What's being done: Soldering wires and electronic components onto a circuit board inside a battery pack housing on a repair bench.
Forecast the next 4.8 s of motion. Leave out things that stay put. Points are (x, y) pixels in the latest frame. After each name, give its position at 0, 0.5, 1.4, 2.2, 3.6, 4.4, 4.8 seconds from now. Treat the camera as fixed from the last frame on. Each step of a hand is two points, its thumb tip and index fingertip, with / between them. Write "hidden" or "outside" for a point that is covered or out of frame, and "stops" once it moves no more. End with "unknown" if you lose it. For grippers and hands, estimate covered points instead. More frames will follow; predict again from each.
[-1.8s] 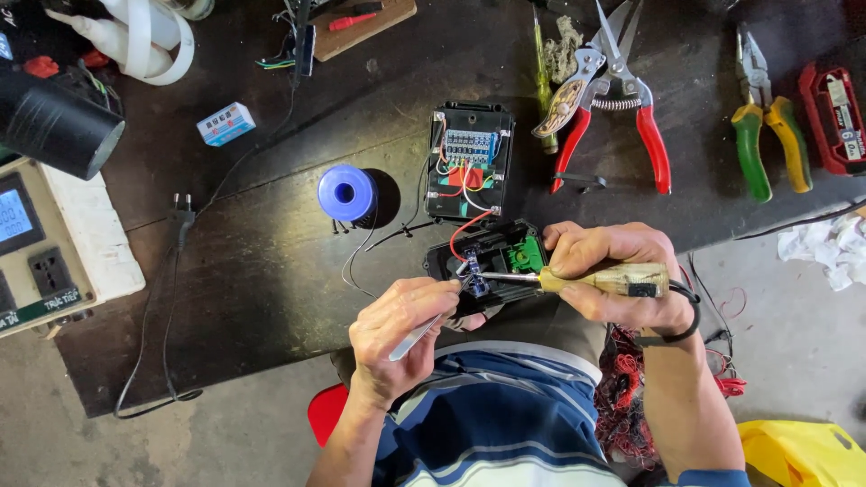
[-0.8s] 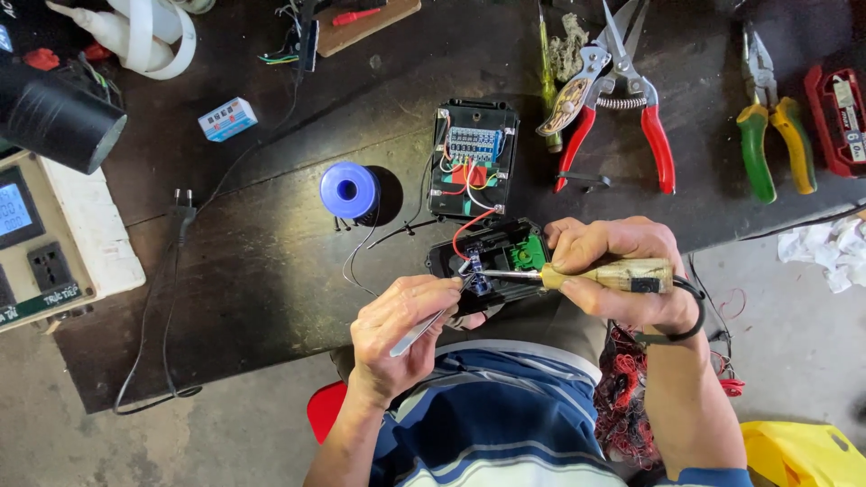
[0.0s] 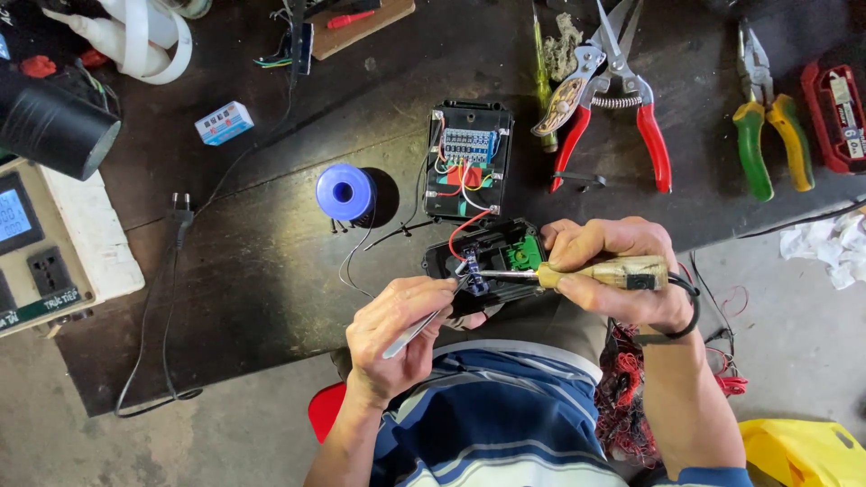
black battery housing cover with green insert: (492, 265) (492, 266) (493, 265) (494, 264) (488, 252) stops
left hand: (446, 313)/(455, 300) (446, 308)/(454, 296) (448, 318)/(460, 305) (449, 316)/(461, 305) (434, 297)/(454, 295) stops
right hand: (559, 282)/(557, 272) (556, 286)/(555, 273) (558, 283)/(557, 270) (561, 283)/(560, 271) (560, 280)/(560, 268) (620, 262)/(561, 263) (566, 277)/(564, 262)

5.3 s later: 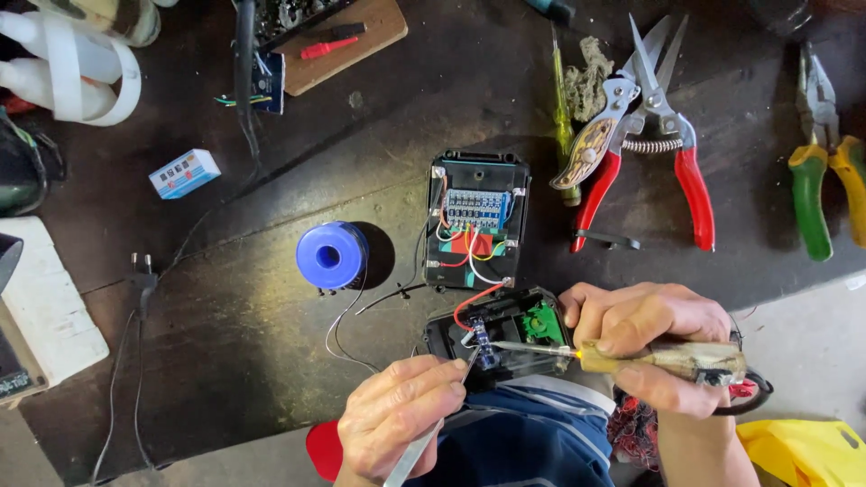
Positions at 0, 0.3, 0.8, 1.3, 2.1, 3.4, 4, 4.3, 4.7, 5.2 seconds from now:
soldering iron with yellowish handle: (626, 358) (623, 352) (623, 353) (621, 355) (621, 355) (619, 359) (621, 362) (625, 367) (637, 359) (658, 346)
left hand: (439, 419)/(463, 392) (441, 401)/(463, 389) (443, 397)/(461, 391) (436, 412)/(459, 393) (437, 417)/(460, 396) (439, 405)/(457, 394) (437, 408)/(457, 395) (441, 407)/(457, 396) stops
right hand: (623, 379)/(610, 354) (621, 374)/(607, 347) (623, 377)/(609, 348) (624, 379)/(610, 355) (629, 382)/(610, 364) (628, 383)/(609, 365) (633, 386)/(615, 376) (638, 395)/(619, 389) (665, 395)/(646, 385) (683, 387)/(680, 374)

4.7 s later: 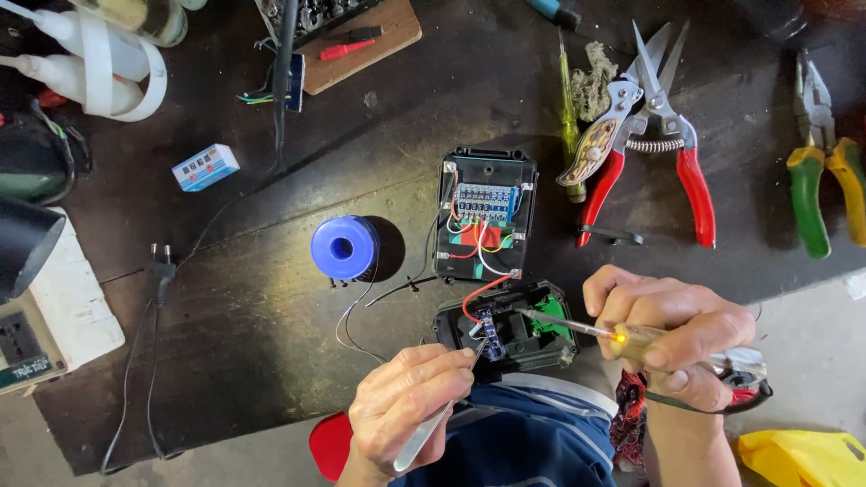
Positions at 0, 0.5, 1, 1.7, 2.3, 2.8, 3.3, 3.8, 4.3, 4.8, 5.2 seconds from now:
soldering iron with yellowish handle: (641, 344) (662, 332) (648, 351) (607, 365) (601, 363) (593, 360) stops
metal tweezers: (437, 414) (438, 415) (438, 413) (467, 401) (468, 370) (466, 378) (496, 413) (498, 410) (485, 408) (489, 407) (493, 417)
black battery housing cover with green insert: (506, 330) (506, 330) (506, 330) (515, 332) (520, 330) (513, 331) (515, 332) (516, 331) (520, 330) (525, 330) (517, 331)
left hand: (455, 384)/(469, 382) (452, 386)/(469, 380) (468, 387)/(474, 380) (482, 348)/(473, 342) (473, 333)/(462, 343) (475, 337)/(473, 336) (480, 346)/(490, 346) (488, 348)/(481, 365) (491, 353)/(488, 363) stops
right hand: (669, 377)/(650, 368) (686, 369)/(683, 358) (648, 418)/(645, 378) (543, 376)/(598, 388) (551, 375)/(600, 388) (539, 373)/(593, 383) (542, 372)/(594, 382) (554, 371)/(583, 389) (552, 370)/(581, 390) (565, 371)/(579, 390) (549, 370)/(580, 387)

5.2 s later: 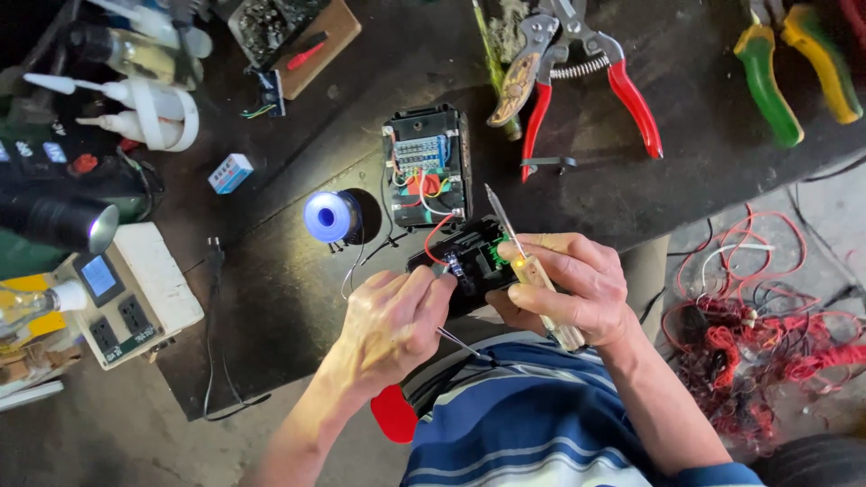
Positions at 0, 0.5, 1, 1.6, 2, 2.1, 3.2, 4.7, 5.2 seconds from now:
soldering iron with yellowish handle: (533, 276) (534, 278) (534, 274) (533, 276) (534, 275) (535, 276) (581, 269) (595, 272) (594, 270)
metal tweezers: (451, 338) (419, 333) (425, 317) (434, 306) (431, 306) (431, 306) hidden (284, 324) (284, 324)
black battery housing cover with green insert: (471, 265) (459, 271) (463, 268) (462, 269) (463, 269) (464, 270) (456, 276) (374, 233) (485, 274)
small blue circuit board: (455, 266) (452, 277) (449, 272) (454, 271) (453, 271) (452, 272) (447, 284) hidden hidden
left hand: (438, 287)/(440, 297) (432, 294)/(422, 293) (437, 278)/(434, 288) (440, 278)/(437, 283) (439, 277)/(435, 287) (438, 278)/(435, 287) (350, 344)/(309, 314) (335, 288)/(362, 297) (424, 347)/(424, 329)
right hand: (503, 295)/(510, 300) (485, 299)/(517, 295) (487, 301)/(506, 299) (483, 296)/(505, 302) (484, 299)/(507, 301) (485, 296)/(508, 301) (543, 307)/(582, 282) (529, 320)/(596, 280) (535, 317)/(596, 273)

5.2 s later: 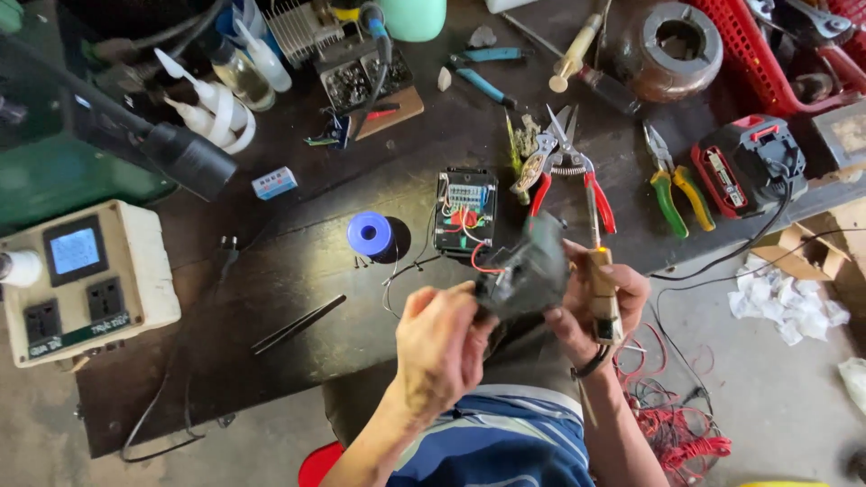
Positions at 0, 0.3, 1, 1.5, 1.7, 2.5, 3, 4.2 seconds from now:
soldering iron with yellowish handle: (602, 275) (600, 300) (575, 295) (584, 295) (595, 310) (561, 381) (482, 382) (449, 359)
black battery housing cover with green insert: (525, 275) (518, 294) (499, 295) stops
small blue circuit board: hidden (506, 300) (485, 297) stops
strand of solder wire: (386, 291) (386, 291) (411, 322) (432, 283) (441, 284) (367, 300) (342, 291) (342, 286)
left hand: (482, 320)/(478, 310) (489, 333)/(481, 324) (398, 274)/(395, 276) (424, 316)/(436, 305) (434, 314)/(446, 305) (409, 334)/(412, 329) (381, 314)/(384, 312) (387, 305)/(389, 303)
right hand: (555, 313)/(605, 275) (545, 341)/(604, 302) (514, 338)/(574, 304) (532, 331)/(584, 302) (547, 335)/(596, 315) (545, 409)/(554, 393) (470, 427)/(470, 386) (433, 358)/(447, 339)

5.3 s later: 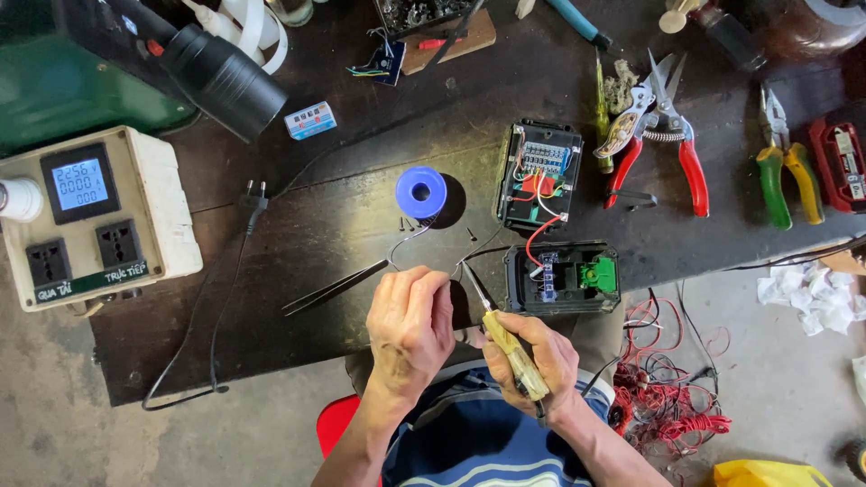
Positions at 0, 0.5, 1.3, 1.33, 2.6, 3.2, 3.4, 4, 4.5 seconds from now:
left hand: (443, 282)/(444, 279) (444, 281)/(447, 280) (443, 282)/(446, 282) (442, 282)/(446, 282) (430, 279)/(439, 279) (424, 280)/(434, 287) (423, 278)/(434, 285) (428, 278)/(436, 286) (430, 276)/(436, 278)

